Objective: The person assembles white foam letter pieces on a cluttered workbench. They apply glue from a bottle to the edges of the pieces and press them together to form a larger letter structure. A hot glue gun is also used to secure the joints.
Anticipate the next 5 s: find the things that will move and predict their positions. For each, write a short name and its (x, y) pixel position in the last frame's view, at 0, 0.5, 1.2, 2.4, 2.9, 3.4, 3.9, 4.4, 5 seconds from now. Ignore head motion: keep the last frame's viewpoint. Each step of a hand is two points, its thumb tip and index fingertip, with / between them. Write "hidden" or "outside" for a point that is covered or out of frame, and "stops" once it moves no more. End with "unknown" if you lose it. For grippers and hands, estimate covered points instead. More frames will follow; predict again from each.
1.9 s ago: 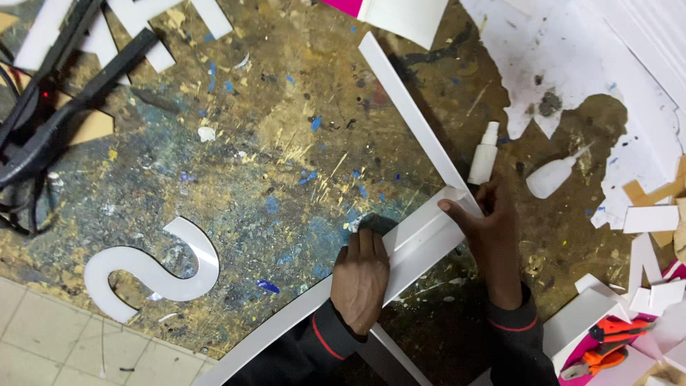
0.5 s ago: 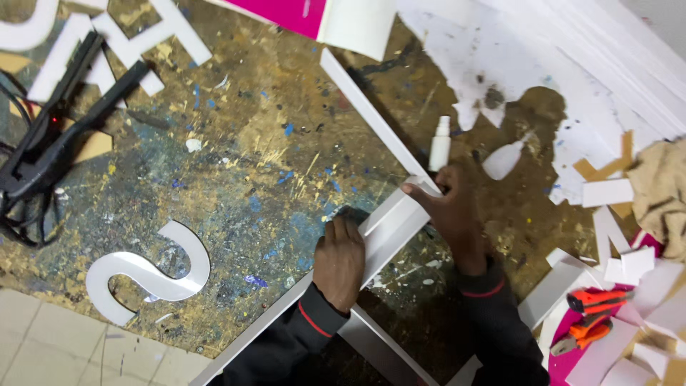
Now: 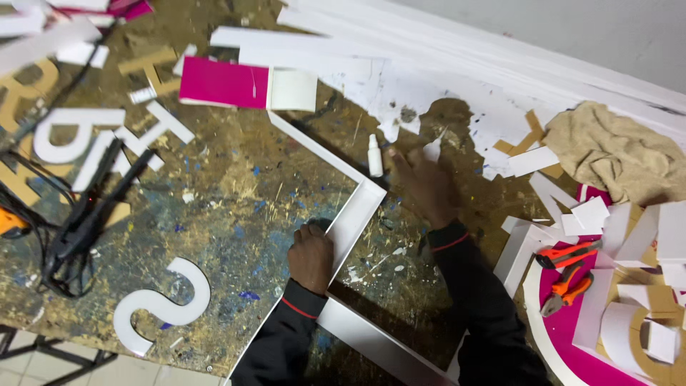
translucent glue bottle with thin nozzle: (432, 151) (424, 146) (383, 200) (361, 215) (419, 169) (438, 168) stops
large white letter frame with edge strip: (352, 223) (349, 214) (346, 218) (342, 225) (348, 222) (350, 229) (359, 212) (360, 196) (351, 218)
left hand: (322, 233)/(311, 234) (324, 234)/(313, 230) (328, 235)/(316, 229) (325, 243)/(318, 233) (325, 242)/(314, 233) (323, 242)/(316, 231) (331, 230)/(323, 219) (337, 219)/(325, 214) (322, 226)/(321, 230)
right hand: (390, 148)/(404, 155) (413, 160)/(430, 146) (379, 203)/(389, 199) (366, 226)/(374, 215) (424, 179)/(433, 166) (386, 368)/(375, 319) (411, 334)/(387, 304) (380, 267)/(385, 246) (354, 209)/(341, 198)

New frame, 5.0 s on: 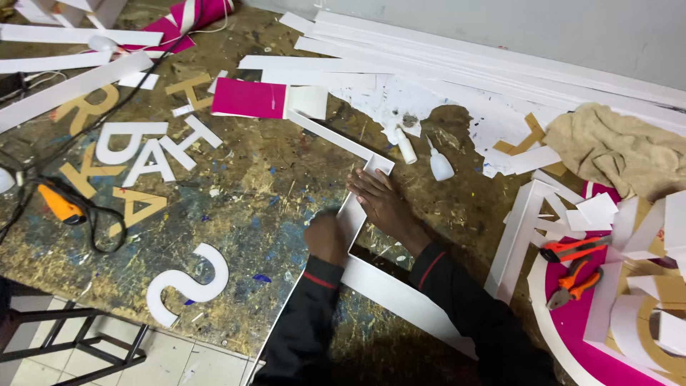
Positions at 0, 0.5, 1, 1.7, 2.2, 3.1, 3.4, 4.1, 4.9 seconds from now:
translucent glue bottle with thin nozzle: (441, 165) (441, 165) (441, 165) (441, 165) (441, 165) (441, 165) (447, 164) (376, 194) (363, 214)
left hand: (330, 219)/(330, 223) (314, 261)/(310, 262) (314, 263)/(312, 263) (316, 246)/(317, 244) (315, 248)/(318, 248) (321, 246)/(315, 253) (323, 245)/(315, 248) (323, 249)/(314, 248) (321, 251)/(312, 246)
right hand: (356, 197)/(344, 188) (359, 197)/(342, 186) (357, 195)/(341, 186) (356, 200)/(347, 194) (355, 199)/(348, 195) (391, 172)/(399, 156) (437, 172)/(456, 169) (368, 202)/(377, 197) (357, 223)/(361, 215)

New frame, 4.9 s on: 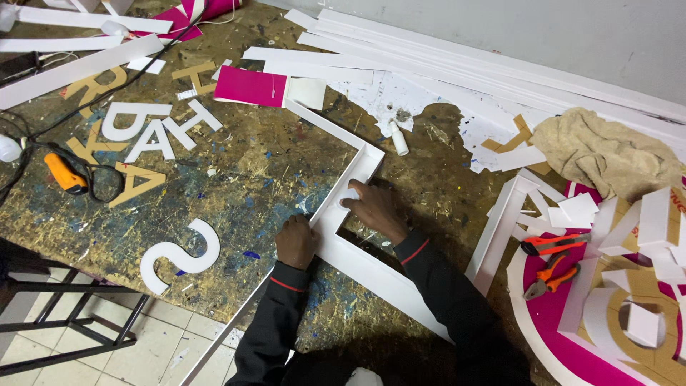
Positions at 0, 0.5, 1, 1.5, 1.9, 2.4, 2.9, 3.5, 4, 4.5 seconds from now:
translucent glue bottle with thin nozzle: (349, 195) (349, 198) (347, 203) (359, 190) (404, 160) (436, 179) stops
large white letter frame with edge strip: (346, 191) (346, 190) (347, 189) (346, 192) (348, 190) (349, 191) (335, 210) (328, 216) stops
left hand: (309, 231)/(302, 227) (310, 231)/(301, 227) (310, 232)/(301, 228) (312, 232)/(302, 228) (312, 230)/(301, 228) (313, 231)/(301, 228) (313, 231)/(301, 227) (301, 247)/(294, 250) stops
right hand: (343, 202)/(348, 196) (341, 203)/(346, 198) (338, 203)/(345, 190) (351, 190)/(357, 191) (397, 162)/(407, 159) (432, 186)/(447, 169) (318, 205)/(311, 199) stops

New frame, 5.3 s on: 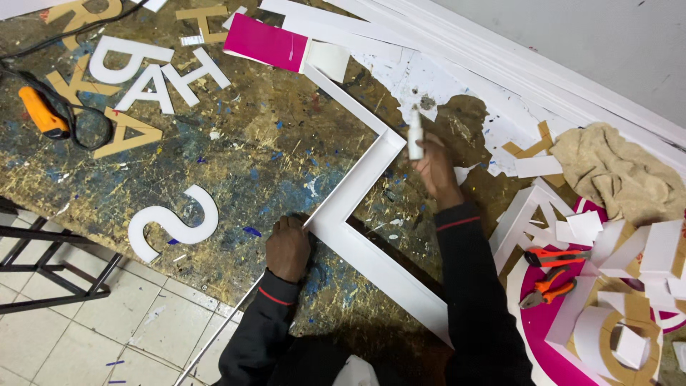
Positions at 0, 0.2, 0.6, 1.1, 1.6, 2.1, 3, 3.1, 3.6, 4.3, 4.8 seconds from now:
translucent glue bottle with thin nozzle: (462, 174) (462, 174) (462, 174) (462, 174) (462, 174) (462, 174) (462, 174) (462, 174) (458, 174) (347, 260) (337, 242)
small white spray bottle: (415, 137) (384, 167) (374, 175) (358, 181) (345, 191) (336, 204) (394, 173) (420, 184) (456, 211) stops
large white letter frame with edge strip: (359, 180) (355, 186) (351, 188) (343, 197) (338, 204) (335, 206) (353, 189) (360, 181) stops
right hand: (418, 142)/(417, 136) (389, 172)/(378, 157) (374, 163)/(362, 164) (341, 185)/(358, 176) (336, 200)/(351, 178) (327, 210)/(338, 184) (377, 166)/(402, 150) (398, 172)/(429, 158) (443, 173)/(469, 169) (343, 267)/(355, 250) (331, 240)/(345, 235)

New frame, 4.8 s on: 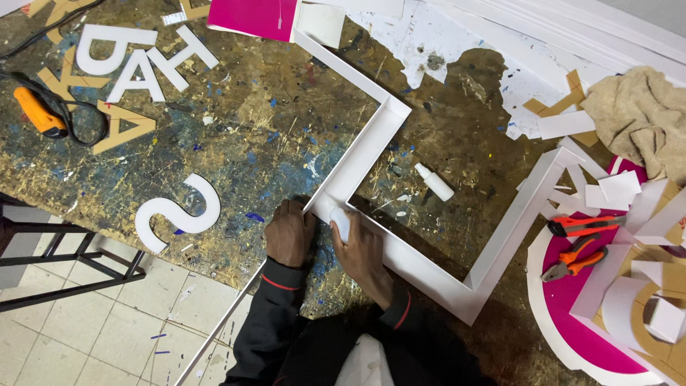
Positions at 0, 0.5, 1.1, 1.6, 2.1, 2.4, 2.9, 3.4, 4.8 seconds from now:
translucent glue bottle with thin nozzle: (340, 223) (341, 223) (336, 229) (415, 180) (424, 170) stops
large white letter frame with edge strip: (360, 157) (359, 157) (362, 155) (360, 155) (367, 156) (371, 143) (373, 140) (348, 179) (362, 151)
black corded hair straightener: hidden hidden (133, 131) (133, 131) (141, 139) (181, 135) (273, 129) (307, 132) (267, 208)
left hand: (307, 215)/(301, 213) (305, 215)/(299, 213) (305, 217)/(298, 213) (304, 214)/(298, 214) (306, 205)/(295, 198) (311, 211)/(302, 208) (312, 214)/(303, 213) stops
right hand: (331, 223)/(345, 216) (333, 222)/(343, 217) (332, 232)/(340, 225) (407, 194)/(420, 181) (180, 182)/(186, 153) (226, 136)/(217, 111) (252, 116)/(286, 116) (290, 115)/(294, 119) (277, 202)/(264, 191)

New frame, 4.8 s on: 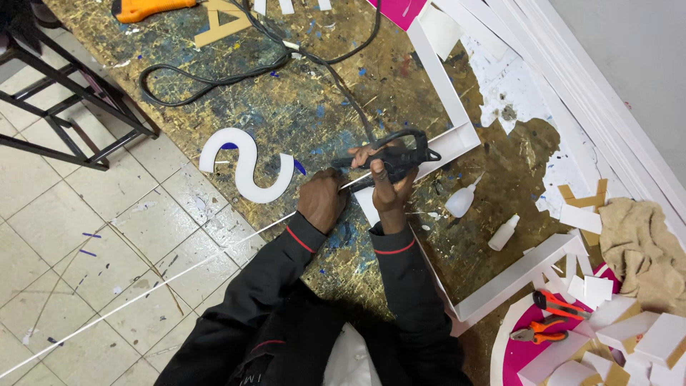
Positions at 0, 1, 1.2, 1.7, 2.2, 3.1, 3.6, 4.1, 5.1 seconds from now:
black corded hair straightener: (384, 165) (371, 164) (375, 163) (375, 163) (380, 161) (389, 152) stops
left hand: (344, 188)/(341, 188) (346, 186)/(341, 184) (345, 186)/(342, 184) (345, 190)/(343, 187) (356, 190)/(348, 181) (358, 186)/(352, 176) (356, 188)/(346, 182) stops
right hand: (367, 164)/(364, 148) (362, 163)/(352, 155) (361, 168)/(353, 161) (357, 173)/(354, 163) (343, 166)/(350, 156) (349, 158)/(355, 138) (363, 163)/(359, 140) (362, 165)/(360, 148) (364, 165)/(368, 131)

